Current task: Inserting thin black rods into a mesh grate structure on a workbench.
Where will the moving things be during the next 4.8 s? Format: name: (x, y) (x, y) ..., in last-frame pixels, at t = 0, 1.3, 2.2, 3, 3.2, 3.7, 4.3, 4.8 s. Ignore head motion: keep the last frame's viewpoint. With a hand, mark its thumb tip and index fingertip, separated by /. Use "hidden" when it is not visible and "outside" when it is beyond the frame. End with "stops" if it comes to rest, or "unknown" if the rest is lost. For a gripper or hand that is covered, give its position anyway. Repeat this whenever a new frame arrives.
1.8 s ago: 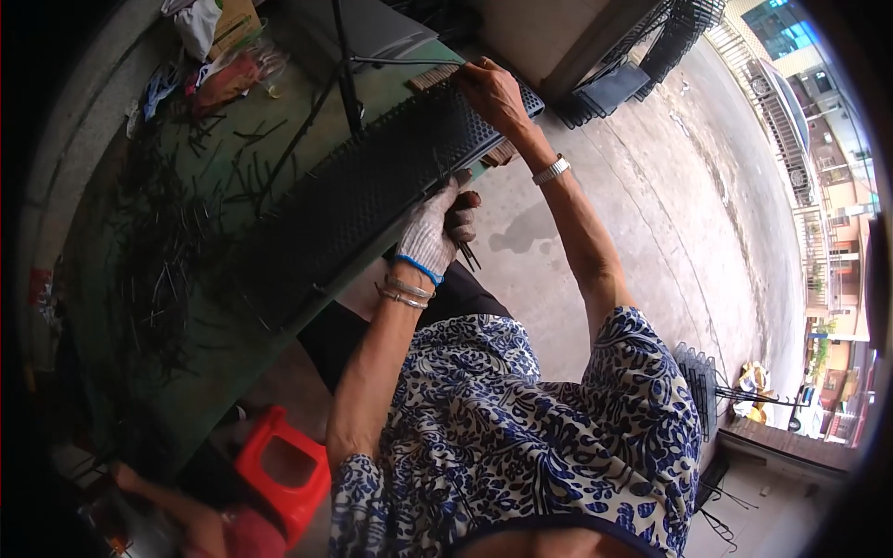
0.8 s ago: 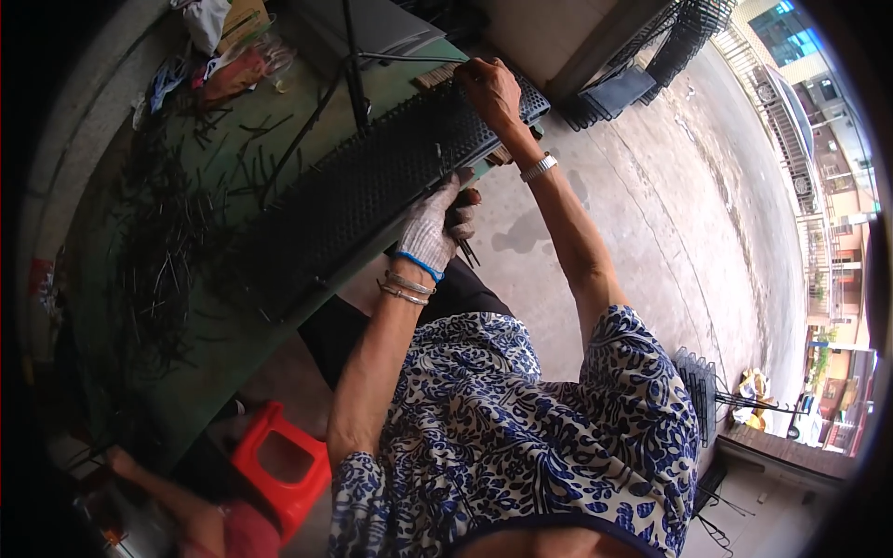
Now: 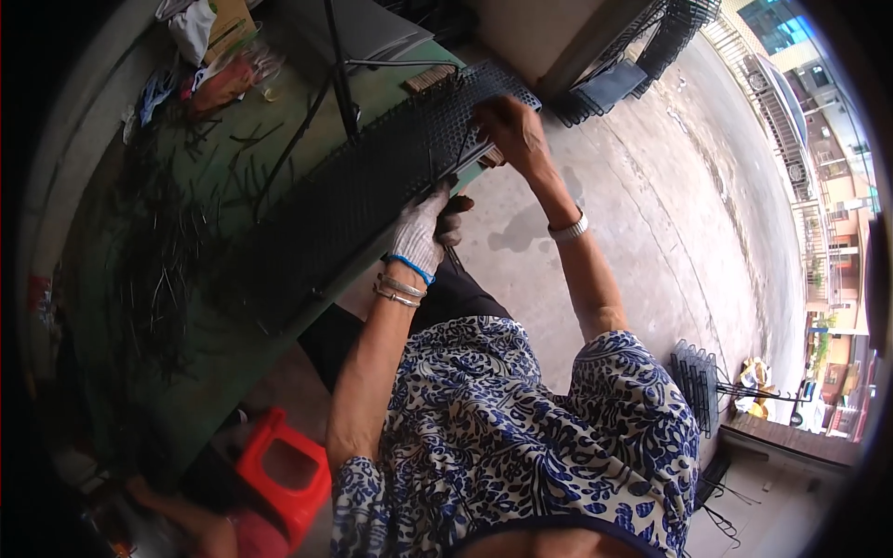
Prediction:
left hand: (444, 178)/(454, 182) (446, 173)/(462, 181) (445, 181)/(468, 187) stops
right hand: (478, 114)/(478, 114) (459, 140)/(456, 135) (457, 91)/(464, 91) (487, 54)/(493, 54) (471, 61)/(473, 59) (464, 83)/(475, 78) (500, 61)/(509, 60) (485, 55)/(487, 54)

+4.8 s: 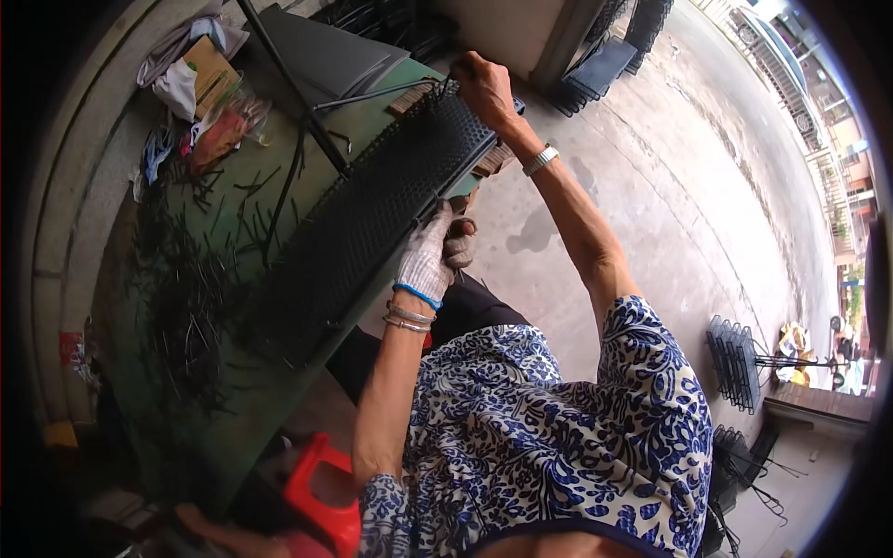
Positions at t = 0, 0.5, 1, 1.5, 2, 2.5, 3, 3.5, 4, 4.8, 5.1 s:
small bunch of thin black rods: (459, 271) (458, 270) (461, 268) (462, 249) hidden hidden hidden hidden hidden hidden hidden
left hand: (446, 201)/(464, 204) (448, 197)/(464, 200) (455, 196)/(466, 199) (456, 192)/(465, 192) (462, 194)/(477, 194) (459, 194)/(470, 195) (464, 201)/(469, 201) (426, 239)/(446, 235) (302, 296)/(329, 278) (219, 365)/(232, 357) (203, 344)/(216, 337)
right hand: (457, 67)/(459, 64) (449, 77)/(452, 75) (446, 83)/(449, 79) (445, 153)/(446, 155) (454, 67)/(459, 65) (441, 90)/(452, 87) (463, 101)/(464, 100) (452, 91)/(458, 85) (463, 105)/(462, 89) (188, 275)/(202, 245) (188, 302)/(194, 262)

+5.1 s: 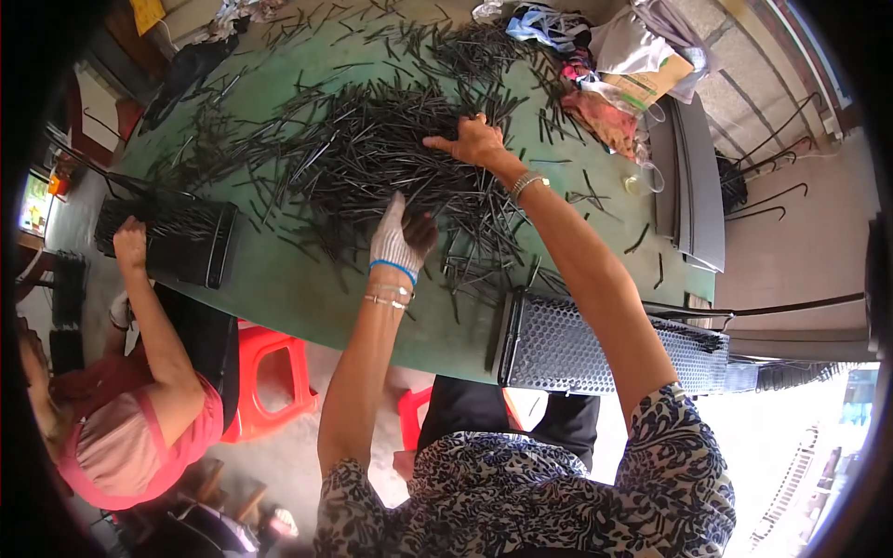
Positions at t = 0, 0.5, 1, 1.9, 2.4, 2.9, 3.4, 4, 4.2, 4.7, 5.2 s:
large bundle of thin black rods: hidden (430, 202) (440, 193) (456, 202) (439, 213) (413, 205) (440, 211) (434, 236) (431, 199) (397, 227) (412, 236)
left hand: (395, 193)/(408, 204) (415, 190)/(427, 191) (424, 173)/(439, 179) (444, 177)/(455, 179) (435, 178)/(445, 173) (438, 221)/(417, 209) (466, 227)/(444, 201) (438, 212)/(448, 210) (417, 181)/(437, 173) (379, 194)/(384, 190) (428, 246)/(421, 230)
right hand: (426, 145)/(466, 130) (441, 186)/(450, 171) (429, 179)/(440, 180) (466, 222)/(466, 187) (448, 197)/(451, 170) (385, 240)/(424, 171) (417, 181)/(421, 180) (512, 75)/(497, 88) (421, 134)/(422, 140) (459, 307)/(443, 304) (389, 268)/(435, 188)

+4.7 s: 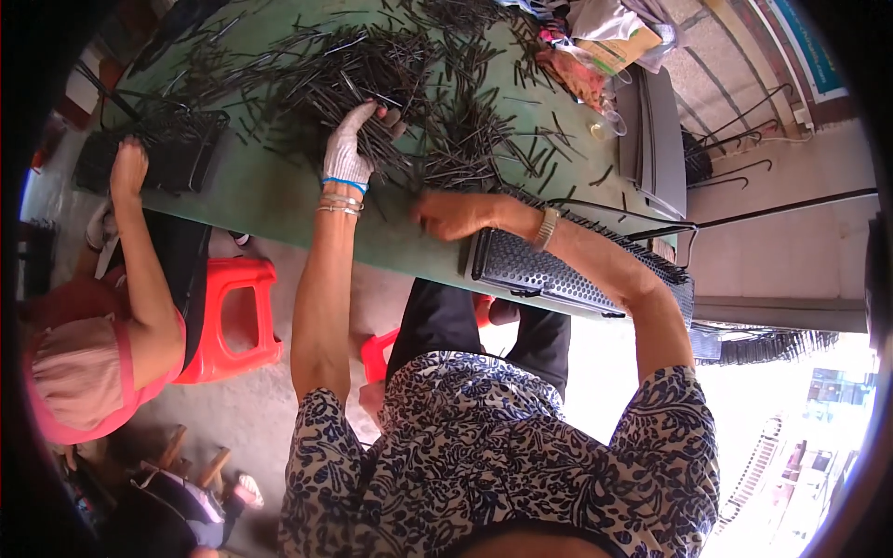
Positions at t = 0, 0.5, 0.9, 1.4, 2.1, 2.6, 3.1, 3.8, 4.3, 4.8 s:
large bundle of thin black rods: (380, 137) (396, 137) (410, 138) (412, 157) (383, 139) (397, 166) (431, 175) (424, 166) (427, 218) (473, 273)
left hand: (367, 105)/(371, 104) (407, 153)/(402, 140) (406, 167)/(399, 147) (409, 123)/(418, 124) (394, 139)/(384, 128) (410, 176)/(394, 147) (442, 188)/(430, 156) (445, 173)/(429, 152) (439, 182)/(446, 188) (491, 266)/(495, 262)
right hand: (432, 219)/(416, 218) (376, 152)/(421, 94) (394, 146)/(427, 109) (421, 173)/(432, 127) (395, 172)/(422, 121) (413, 153)/(422, 134) (441, 155)/(443, 146) (542, 176)/(543, 169) (532, 181)/(534, 175) (511, 193)/(518, 182)

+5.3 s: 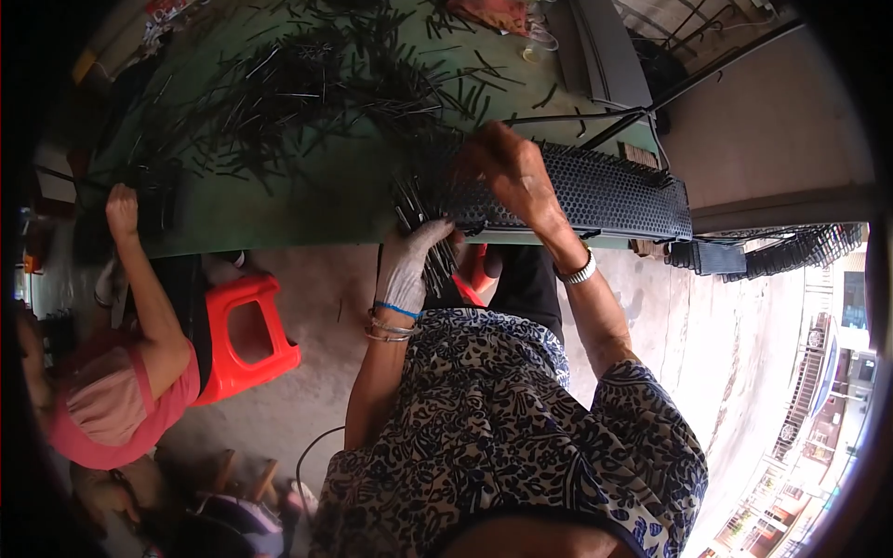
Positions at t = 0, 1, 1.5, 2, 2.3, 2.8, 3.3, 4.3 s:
large bundle of thin black rods: (426, 234) (447, 235) (452, 235) (453, 234) (454, 237) (458, 242) (458, 236) (466, 238)
left hand: (446, 224)/(448, 218) (461, 241)/(465, 238) (472, 240)/(473, 235) (473, 239)/(473, 238) (474, 241)/(475, 241) (479, 234)/(481, 238) (476, 233)/(477, 234) (485, 234)/(485, 234)
right hand: (467, 154)/(466, 150) (451, 165)/(452, 156) (469, 112)/(472, 108) (447, 130)/(446, 117) (447, 161)/(448, 149) (486, 118)/(486, 120) (453, 146)/(455, 131) (479, 119)/(480, 115)

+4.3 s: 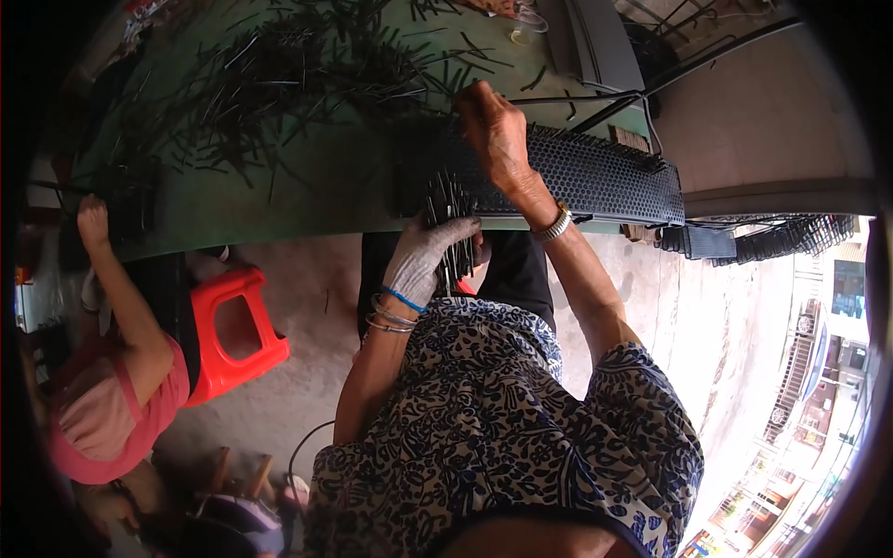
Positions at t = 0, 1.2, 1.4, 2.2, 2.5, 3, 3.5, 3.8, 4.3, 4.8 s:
left hand: (472, 221)/(471, 221) (468, 220)/(475, 221) (465, 222)/(473, 226) (477, 221)/(473, 212) (475, 216)/(473, 210) (467, 218)/(468, 215) (462, 211)/(471, 213) stops
right hand: (464, 102)/(465, 98) (468, 107)/(471, 101) (450, 114)/(451, 103) (473, 172)/(469, 164) (478, 168)/(476, 159) (508, 112)/(509, 111) (468, 128)/(472, 120) (470, 168)/(474, 168) (503, 109)/(506, 105) (480, 150)/(480, 136)

